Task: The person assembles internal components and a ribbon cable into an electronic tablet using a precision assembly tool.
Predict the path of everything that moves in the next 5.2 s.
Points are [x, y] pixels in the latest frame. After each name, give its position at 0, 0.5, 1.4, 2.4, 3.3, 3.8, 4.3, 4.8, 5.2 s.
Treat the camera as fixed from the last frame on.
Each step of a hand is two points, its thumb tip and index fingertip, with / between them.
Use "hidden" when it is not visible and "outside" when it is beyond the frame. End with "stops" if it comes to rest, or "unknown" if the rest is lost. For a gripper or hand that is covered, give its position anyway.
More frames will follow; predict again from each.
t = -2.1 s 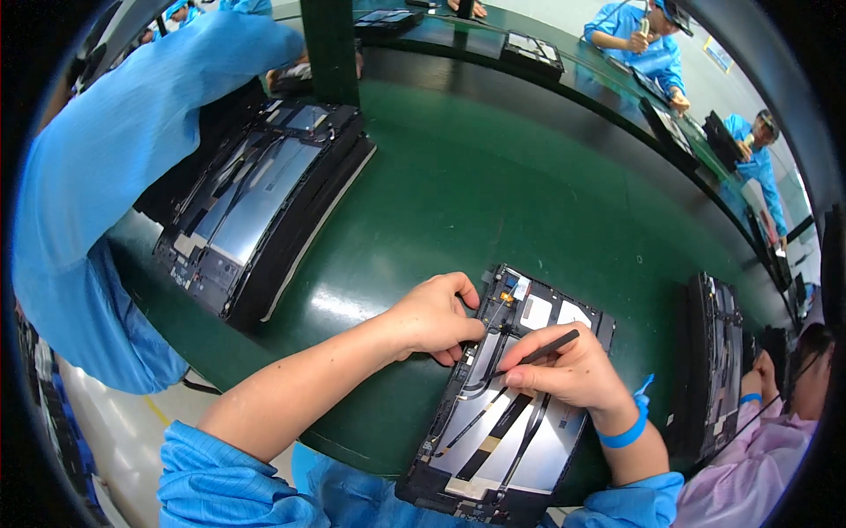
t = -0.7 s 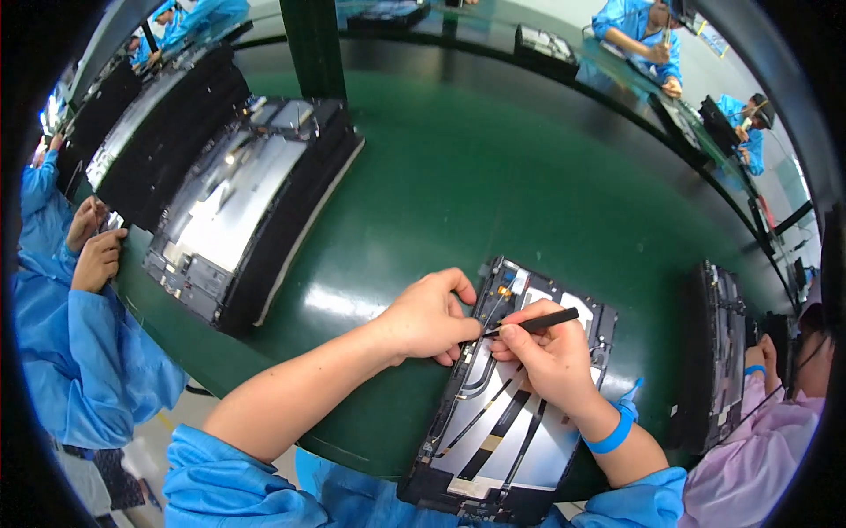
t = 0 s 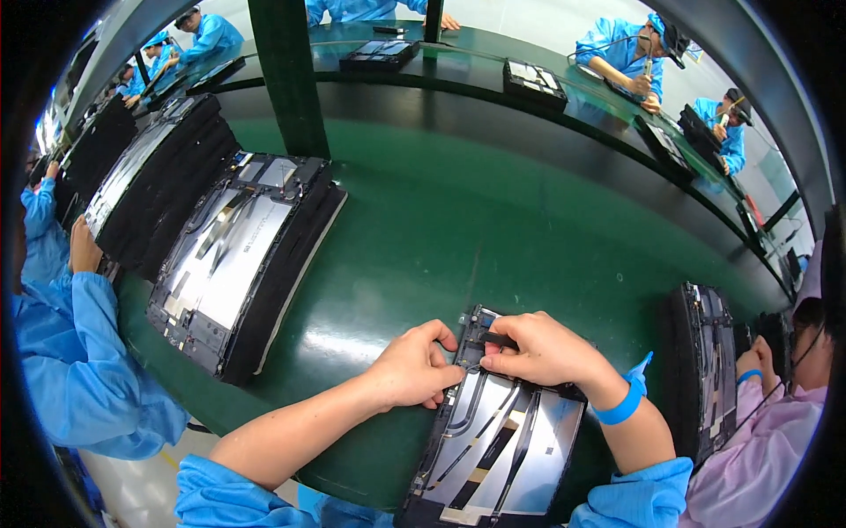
open tablet chassis with ribbon cables: [506, 420] [494, 423] [492, 422] [490, 330] [469, 134] stops
open tablet chassis with ribbon cables: [711, 366] [711, 366] [711, 366] [711, 366] [685, 370] [660, 382] [510, 401] [512, 417] [505, 441]
black precision pry tool: [506, 342] [495, 335] [488, 324] [587, 391] hidden hidden hidden hidden hidden
left hand: [467, 374]/[453, 355] [454, 407]/[466, 371] [452, 404]/[467, 368] [433, 433]/[426, 384] [645, 361]/[636, 330] [628, 404]/[616, 386] [414, 503]/[412, 440] [427, 527]/[421, 493] outside/[425, 515]
right hand: [486, 362]/[496, 350] [485, 355]/[492, 349] [479, 356]/[492, 342] [547, 404]/[550, 385] [732, 369]/[728, 376] [701, 376]/[699, 377] [592, 329]/[602, 325] [585, 326]/[593, 321] [545, 363]/[549, 350]

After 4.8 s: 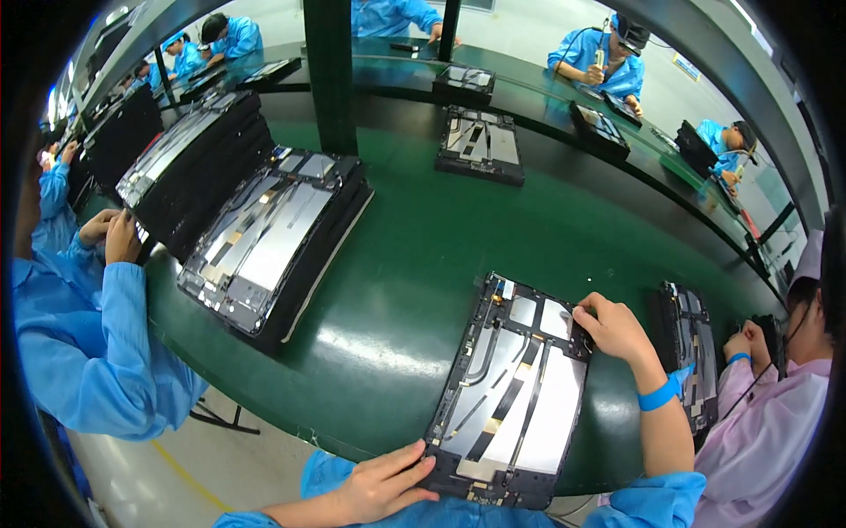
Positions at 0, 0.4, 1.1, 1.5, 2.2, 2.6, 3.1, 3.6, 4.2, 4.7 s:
left hand: [432, 500]/[429, 461] [442, 518]/[434, 480] [469, 460]/[472, 437] [454, 466]/[470, 442] [460, 347]/[455, 340] [468, 353]/[458, 344] stops
right hand: [577, 312]/[584, 310] [542, 336]/[546, 324] [494, 374]/[495, 367] [477, 373]/[469, 367] [516, 324]/[521, 317] [514, 322]/[516, 317] [512, 325]/[517, 319] [511, 323]/[514, 319] [512, 324]/[514, 321] [516, 330]/[523, 325]

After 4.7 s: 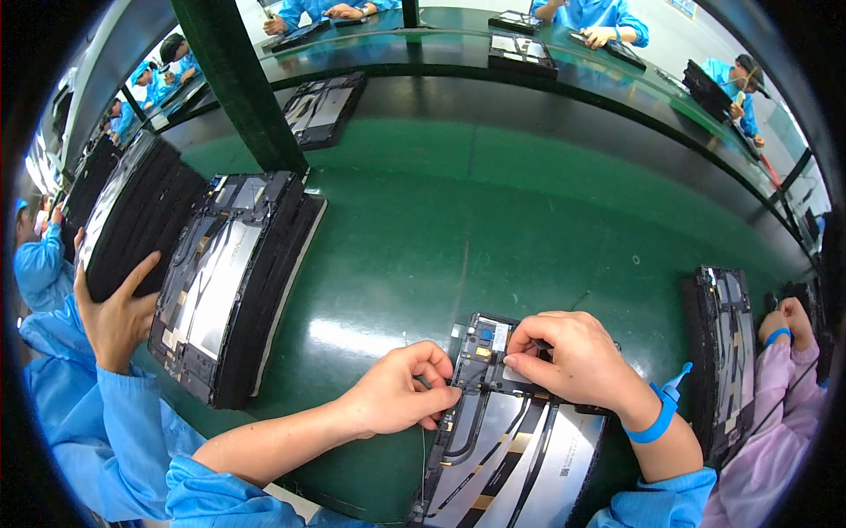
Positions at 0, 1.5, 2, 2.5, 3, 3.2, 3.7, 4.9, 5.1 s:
open tablet chassis with ribbon cables: [516, 433] [523, 425] [525, 429] [514, 442] [496, 439] stops
left hand: [457, 398]/[449, 381] [463, 383]/[513, 309] [460, 379]/[517, 303] [520, 430]/[496, 402] [546, 432]/[504, 404] [529, 435]/[509, 416] [516, 432]/[499, 384] [502, 418]/[502, 384] [504, 419]/[502, 385]
right hand: [512, 362]/[521, 353] [503, 414]/[521, 409] [503, 410]/[522, 405] [590, 379]/[601, 379] [587, 374]/[590, 371] [586, 378]/[589, 373] [585, 383]/[594, 379] [587, 385]/[584, 379] [577, 397]/[575, 391]

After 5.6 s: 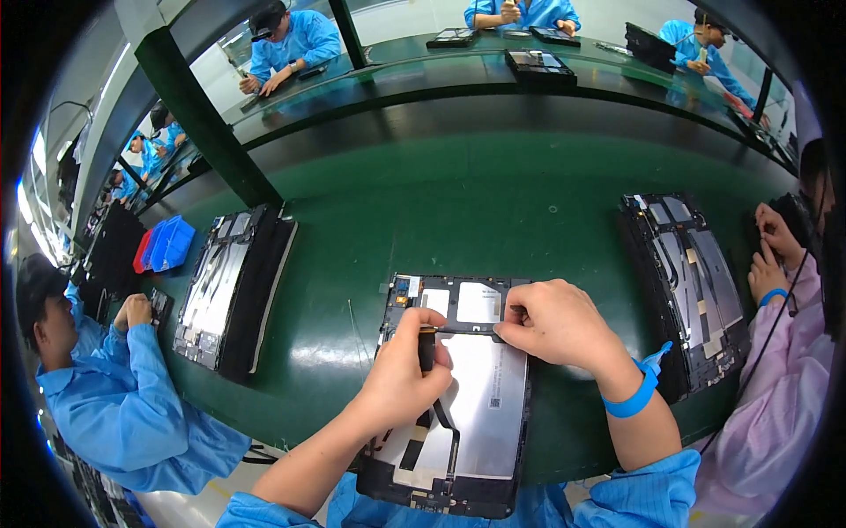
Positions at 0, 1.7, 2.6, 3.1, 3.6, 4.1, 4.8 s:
black precision pry tool: hidden [537, 330] [543, 315] [586, 341] [578, 326] [530, 310] [576, 327]
left hand: [443, 365]/[438, 324] [483, 382]/[498, 354] [495, 393]/[506, 340] [495, 386]/[507, 337] [492, 387]/[507, 342] [495, 393]/[512, 348] [498, 391]/[507, 342]
right hand: [508, 326]/[520, 324] [526, 353]/[536, 349] [527, 343]/[538, 328] [544, 350]/[551, 358] [532, 331]/[539, 337] [504, 317]/[511, 312] [579, 311]/[560, 334]

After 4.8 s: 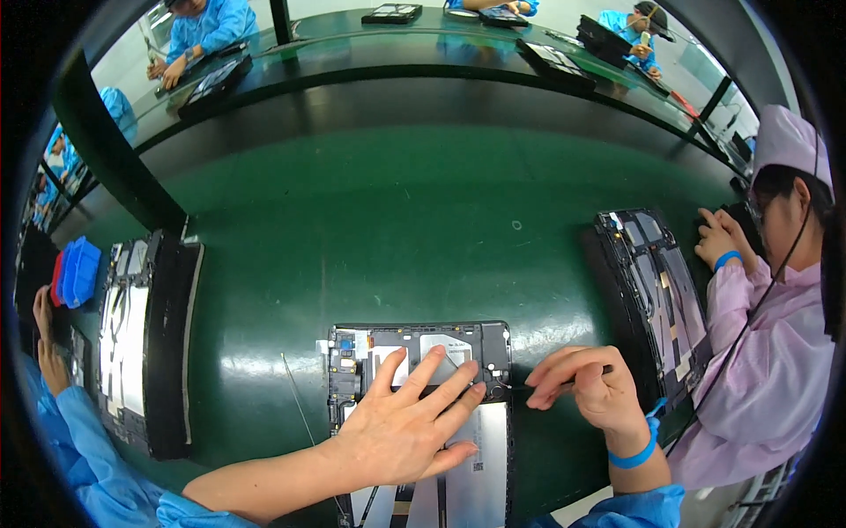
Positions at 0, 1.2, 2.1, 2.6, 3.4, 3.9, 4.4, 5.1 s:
open tablet chassis with ribbon cables: [419, 428] [419, 428] [419, 428] [419, 428] [407, 463] [416, 458] [428, 443] [428, 443]
black precision pry tool: [562, 384] [544, 387] [511, 438] [540, 391] [342, 436] [356, 438] [373, 451] [360, 436]
right hand: [566, 368]/[541, 390] [510, 393]/[513, 388] [493, 409]/[495, 408] [505, 398]/[508, 391] [359, 465]/[344, 444] [360, 482]/[374, 458] [381, 483]/[396, 460] [365, 460]/[374, 448]

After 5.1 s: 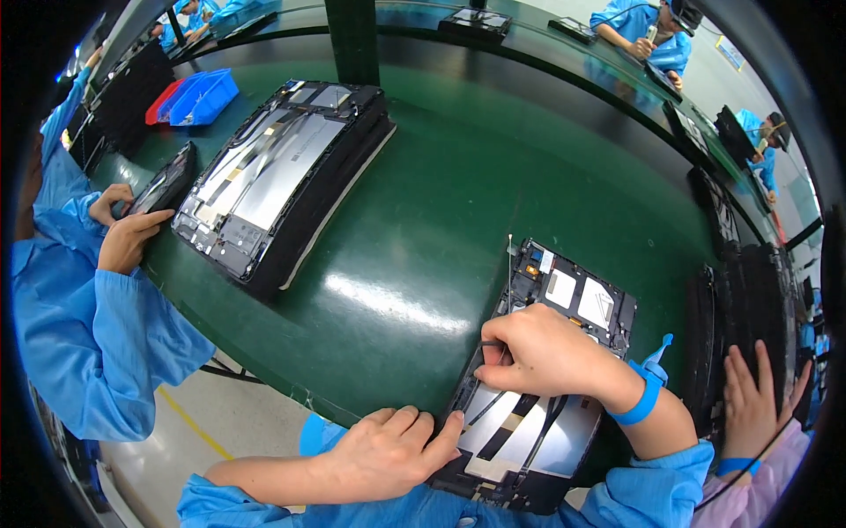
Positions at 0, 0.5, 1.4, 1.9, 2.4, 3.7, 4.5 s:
black precision pry tool: [496, 345] [492, 340] [501, 328] [519, 285] [509, 268] [548, 322] [549, 331]
left hand: [447, 458]/[453, 421] [466, 446]/[470, 388] [466, 442]/[467, 378] [473, 405]/[472, 385] [472, 390]/[482, 345] [504, 311]/[494, 297] [504, 312]/[493, 298]
right hand: [491, 368]/[499, 361] [483, 365]/[499, 351] [496, 351]/[504, 338] [512, 313]/[518, 305] [508, 297]/[517, 288] [529, 346]/[517, 336] [510, 337]/[523, 335]

